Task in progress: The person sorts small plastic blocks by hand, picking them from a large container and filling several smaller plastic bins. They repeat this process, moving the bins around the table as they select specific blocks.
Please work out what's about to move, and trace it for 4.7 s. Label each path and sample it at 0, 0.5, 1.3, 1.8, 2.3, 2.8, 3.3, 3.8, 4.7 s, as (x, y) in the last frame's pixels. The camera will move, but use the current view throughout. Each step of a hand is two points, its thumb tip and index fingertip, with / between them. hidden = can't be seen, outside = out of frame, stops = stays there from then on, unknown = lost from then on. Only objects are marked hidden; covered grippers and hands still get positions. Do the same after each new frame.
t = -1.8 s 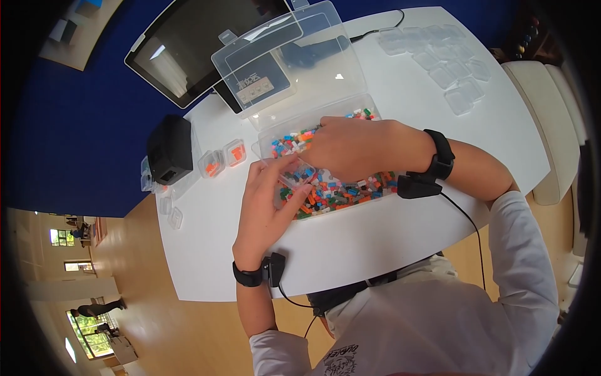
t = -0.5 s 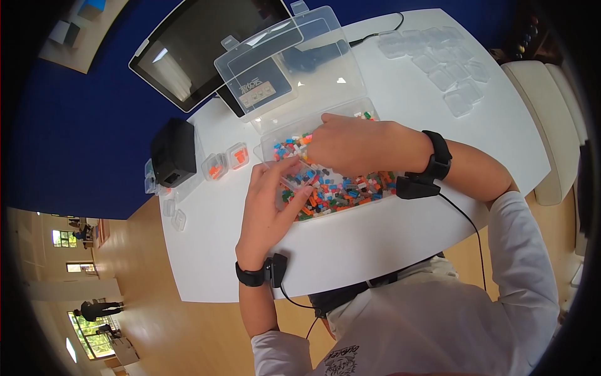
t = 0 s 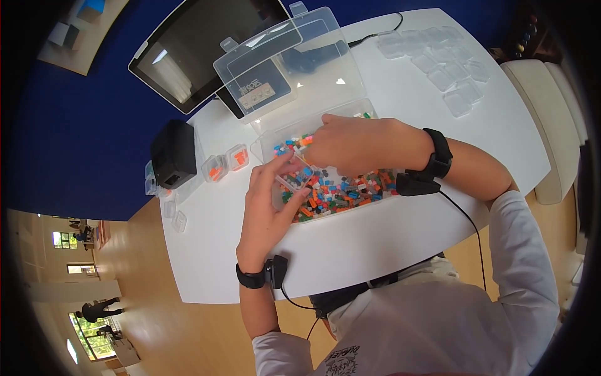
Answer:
right hand: (344, 163)/(334, 161) (339, 171)/(334, 165) (331, 186)/(330, 180) (337, 169)/(339, 171) (338, 165)/(340, 164) (332, 160)/(324, 159) (340, 177)/(333, 177) (334, 188)/(340, 184) (345, 179)/(348, 172)

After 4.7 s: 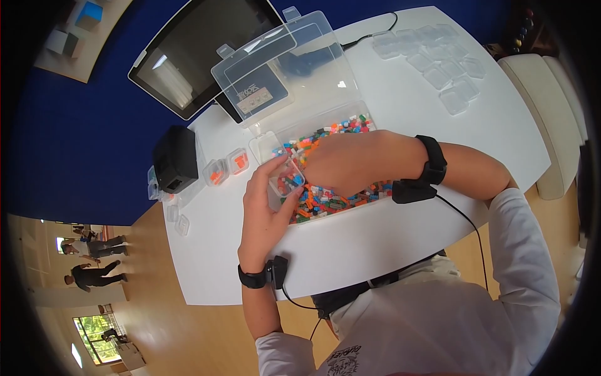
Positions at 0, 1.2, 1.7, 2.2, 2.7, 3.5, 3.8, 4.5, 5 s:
right hand: (342, 180)/(344, 173) (337, 170)/(332, 162) (338, 163)/(332, 160) (339, 168)/(332, 162) (339, 168)/(333, 164) (345, 164)/(338, 167) (349, 177)/(339, 184) (344, 181)/(322, 184) (338, 186)/(330, 182)

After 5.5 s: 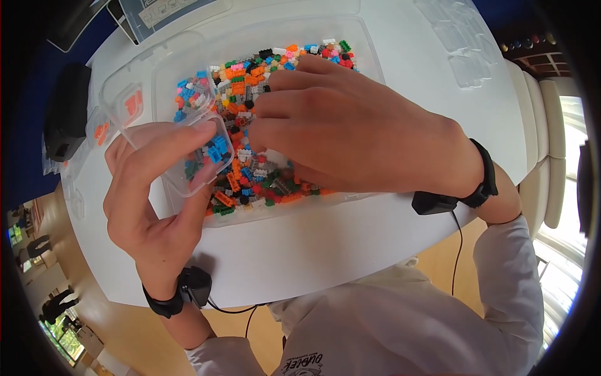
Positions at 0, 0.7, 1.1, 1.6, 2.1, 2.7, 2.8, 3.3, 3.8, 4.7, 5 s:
small clear lidded box with blue blocks: (195, 150) (197, 152) (198, 151) (200, 152) (206, 155) (155, 131) (156, 130) (163, 129) (167, 130) (172, 130) (176, 132)
left hand: (204, 167)/(198, 131) (212, 165)/(205, 128) (213, 166)/(207, 126) (214, 165)/(202, 123) (222, 169)/(193, 112) (189, 139)/(139, 92) (189, 140)/(142, 91) (193, 145)/(147, 90) (197, 146)/(153, 93) (202, 147)/(159, 94) (204, 150)/(166, 95)
right hand: (294, 153)/(279, 148) (308, 148)/(292, 144) (298, 152)/(294, 147) (289, 158)/(273, 146) (245, 143)/(213, 136) (255, 135)/(247, 129) (255, 137)/(249, 128) (274, 134)/(262, 132) (277, 142)/(255, 144) (280, 150)/(263, 147) (277, 155)/(263, 152)

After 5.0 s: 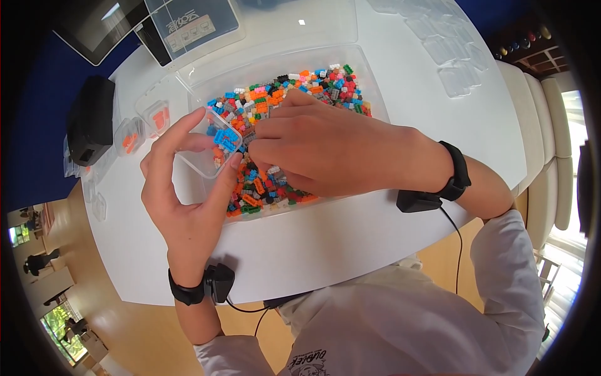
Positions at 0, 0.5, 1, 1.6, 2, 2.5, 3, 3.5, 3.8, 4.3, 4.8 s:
small clear lidded box with blue blocks: (208, 143) (219, 149) (219, 149) (210, 151) (212, 151) (211, 151) (214, 151) (215, 152) stops
left hand: (230, 158)/(202, 113) (235, 167)/(222, 120) (235, 167)/(222, 119) (236, 165)/(218, 117) (237, 166)/(220, 116) (233, 168)/(221, 118) (231, 172)/(222, 120) (234, 168)/(224, 121) (238, 169)/(225, 119) (241, 171)/(224, 120) (237, 170)/(219, 119)
right hand: (289, 164)/(278, 161) (283, 167)/(274, 158) (287, 165)/(273, 162) (274, 166)/(254, 158) (276, 169)/(241, 159) (276, 168)/(235, 158) (276, 167)/(248, 169) (280, 166)/(251, 165) (276, 164)/(256, 160) (272, 161)/(253, 149) (271, 159)/(253, 140)

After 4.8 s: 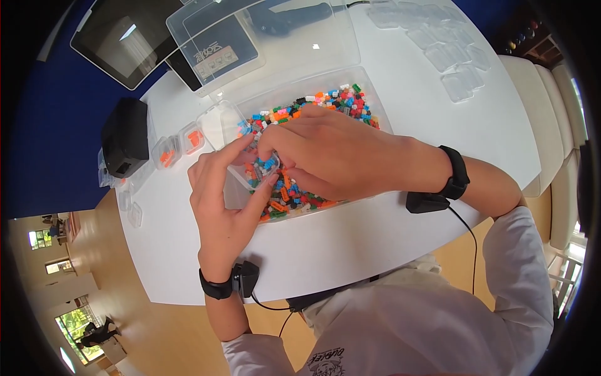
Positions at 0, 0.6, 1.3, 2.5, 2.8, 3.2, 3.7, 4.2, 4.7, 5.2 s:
small clear lidded box with blue blocks: (252, 164) (244, 162) (246, 163) (250, 163) (252, 159) (251, 161) (256, 160) (278, 177) (278, 178) (268, 182)
left hand: (267, 180)/(250, 138) (255, 176)/(244, 142) (259, 179)/(248, 142) (263, 178)/(250, 141) (260, 177)/(246, 138) (266, 180)/(251, 139) (267, 181)/(251, 137) (284, 197)/(270, 151) (298, 207)/(271, 158) (298, 203)/(201, 146)
right hand: (295, 170)/(279, 155) (304, 163)/(300, 161) (320, 154)/(310, 149) (303, 153)/(301, 146) (308, 185)/(309, 181) (301, 174)/(298, 166) (286, 171)/(266, 126) (289, 197)/(238, 118) (286, 179)/(238, 123) (287, 181)/(226, 148)

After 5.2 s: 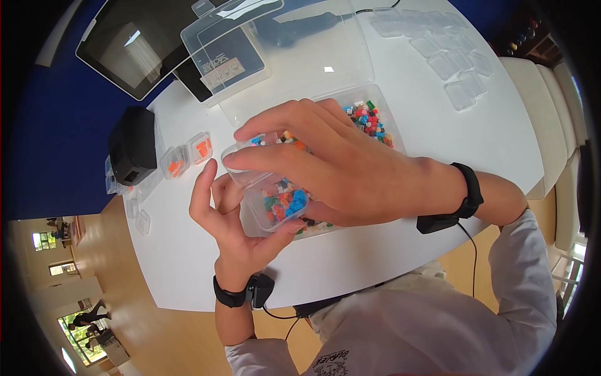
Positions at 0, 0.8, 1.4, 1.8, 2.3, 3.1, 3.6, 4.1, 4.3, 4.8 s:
small clear lidded box with blue blocks: (277, 199) (268, 203) (145, 178) (171, 167) (195, 151) stops
small empty clear lidded box: (443, 66) (443, 66) (443, 66) (443, 66) hidden hidden hidden (371, 112) (303, 182) (299, 212)
left hand: (305, 216)/(211, 163) (298, 218)/(270, 177) (159, 178)/(134, 174) (178, 175)/(152, 159) (201, 166)/(192, 143) (203, 179)/(205, 167) (213, 180)/(218, 174) (269, 198)/(248, 178) (315, 216)/(261, 174) (309, 224)/(271, 195)
right hand: (294, 196)/(237, 168) (296, 213)/(298, 207) (305, 180)/(281, 188) (307, 175)/(284, 178) (359, 31)/(370, 26) (438, 77)/(436, 52) (439, 92)/(438, 59) (368, 153)/(356, 85) (310, 232)/(281, 167) (312, 249)/(272, 197)

